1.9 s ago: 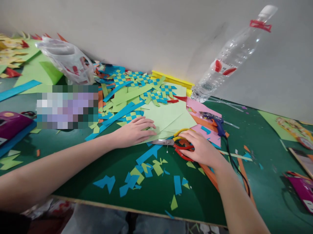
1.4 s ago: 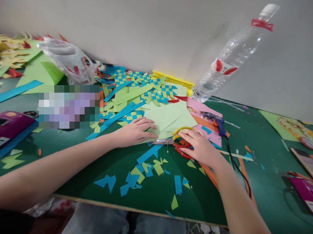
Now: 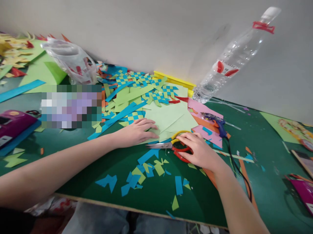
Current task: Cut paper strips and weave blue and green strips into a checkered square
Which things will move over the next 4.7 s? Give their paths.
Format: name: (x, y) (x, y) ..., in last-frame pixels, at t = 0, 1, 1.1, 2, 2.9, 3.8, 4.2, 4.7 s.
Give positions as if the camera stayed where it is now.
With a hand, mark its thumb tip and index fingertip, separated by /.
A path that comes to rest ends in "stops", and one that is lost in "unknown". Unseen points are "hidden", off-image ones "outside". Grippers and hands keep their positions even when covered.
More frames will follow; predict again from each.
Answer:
scissors with red and yellow handles: (174, 146) (180, 144) (181, 144) (179, 144) (174, 144) stops
right hand: (179, 150)/(175, 140) (188, 151)/(184, 140) (188, 151)/(184, 140) (187, 152)/(182, 142) (179, 151)/(178, 140) (183, 152)/(181, 141) (180, 151)/(178, 140) (182, 150)/(178, 138)

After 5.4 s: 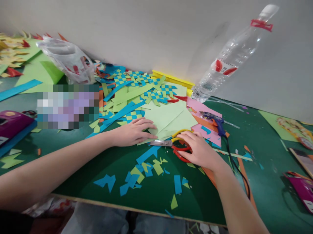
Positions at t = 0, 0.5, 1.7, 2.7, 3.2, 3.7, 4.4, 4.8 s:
scissors with red and yellow handles: (173, 143) (173, 144) (169, 146) (167, 148) (165, 152) (185, 126) stops
left hand: (147, 138)/(157, 139) (146, 137)/(157, 139) (147, 138)/(157, 139) (146, 138)/(157, 139) (147, 138)/(157, 138) (145, 134)/(155, 135) (147, 142)/(152, 139) (147, 134)/(147, 136)
right hand: (178, 149)/(175, 138) (178, 150)/(175, 138) (174, 153)/(173, 142) (172, 155)/(170, 143) (172, 158)/(168, 145) (188, 134)/(192, 122) (187, 132)/(193, 127) (186, 133)/(191, 128)

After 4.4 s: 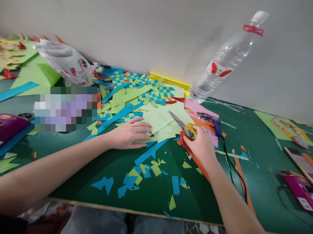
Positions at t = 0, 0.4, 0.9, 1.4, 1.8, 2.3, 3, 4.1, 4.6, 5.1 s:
light green paper strip: (145, 140) (145, 140) (145, 140) (145, 140) (143, 138) (147, 135) (148, 133) (157, 136) (159, 128) (160, 130)
left hand: (145, 143)/(150, 141) (145, 136)/(145, 137) (144, 130)/(144, 132) (143, 127)/(144, 127) (147, 140)/(149, 133) (146, 136)/(147, 137) (146, 132)/(145, 135) (149, 139)/(153, 137) (150, 138)/(155, 137) (152, 142)/(159, 136)
right hand: (184, 133)/(190, 127) (183, 134)/(188, 129) (182, 135)/(188, 129) (182, 135)/(190, 128) (182, 135)/(186, 130) (182, 134)/(187, 128) (184, 134)/(186, 127) (182, 136)/(179, 136) (174, 142)/(175, 144) (154, 146)/(157, 142)

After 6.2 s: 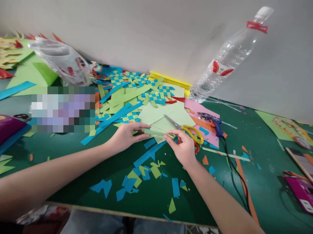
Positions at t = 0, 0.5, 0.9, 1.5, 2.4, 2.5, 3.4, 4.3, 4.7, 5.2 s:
light green paper strip: (157, 132) (159, 135) (160, 135) (159, 135) (161, 129) (164, 125) stops
light green paper strip: hidden hidden hidden hidden (141, 138) (141, 138) (148, 137) (158, 132) (161, 133) (155, 138)
left hand: (150, 136)/(150, 128) (150, 136)/(150, 138) (150, 136)/(151, 136) (150, 135)/(150, 136) (144, 127)/(147, 121) (143, 126)/(144, 118) (147, 138)/(149, 135) (146, 133)/(147, 131) (150, 137)/(152, 136) (150, 140)/(155, 135)
right hand: (166, 136)/(167, 134) (165, 137)/(167, 136) (165, 137)/(167, 136) (166, 137)/(168, 136) (174, 130)/(173, 131) (176, 129)/(177, 128) (175, 130)/(175, 126) (173, 135)/(171, 134) (162, 143)/(159, 142) (155, 154)/(153, 141)

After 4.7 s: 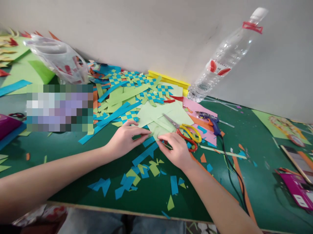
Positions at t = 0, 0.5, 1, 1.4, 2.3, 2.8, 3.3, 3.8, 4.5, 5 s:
light green paper strip: (159, 131) (154, 136) (157, 137) (156, 135) (158, 134) (158, 134) (156, 132) (156, 130) (157, 130) (159, 124)
left hand: (148, 136)/(151, 135) (149, 138)/(153, 134) (148, 139)/(156, 133) (149, 138)/(150, 132) (148, 136)/(149, 133) (148, 135)/(150, 134) (146, 131)/(148, 131) (144, 128)/(146, 129) (144, 128)/(146, 126) (140, 125)/(142, 118)
right hand: (160, 142)/(158, 140) (153, 152)/(152, 139) (158, 142)/(158, 137) (164, 136)/(164, 136) (164, 136)/(166, 138) (162, 138)/(163, 135) (165, 135)/(165, 134) (165, 134)/(166, 134) (167, 133)/(166, 133) (172, 129)/(173, 130)

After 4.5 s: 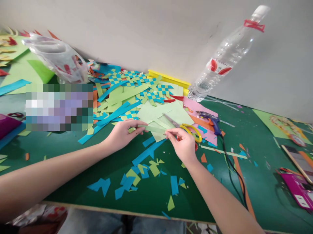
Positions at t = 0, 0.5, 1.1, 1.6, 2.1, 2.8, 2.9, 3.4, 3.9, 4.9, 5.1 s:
light green paper strip: (157, 129) (159, 124) (161, 123) (164, 124) stops
blue paper strip: (148, 151) (148, 151) (148, 151) (149, 151) (149, 150) (139, 152) (139, 152) (140, 152) (141, 151) (154, 132) (154, 131)
left hand: (144, 127)/(146, 125) (140, 125)/(142, 118) (148, 143)/(151, 141) (149, 157)/(155, 147) (149, 156)/(152, 149) (149, 149)/(147, 149) (149, 151)/(151, 148) (149, 150)/(156, 145) (149, 150)/(153, 146) (148, 139)/(146, 141) (148, 141)/(149, 141)
right hand: (167, 133)/(167, 133) (172, 129)/(173, 130) (172, 130)/(173, 120) (164, 136)/(165, 126) (161, 137)/(160, 138) (166, 134)/(164, 137) (166, 133)/(164, 138) (167, 134)/(168, 143) (162, 138)/(164, 145) (170, 132)/(173, 134) (159, 141)/(160, 142)

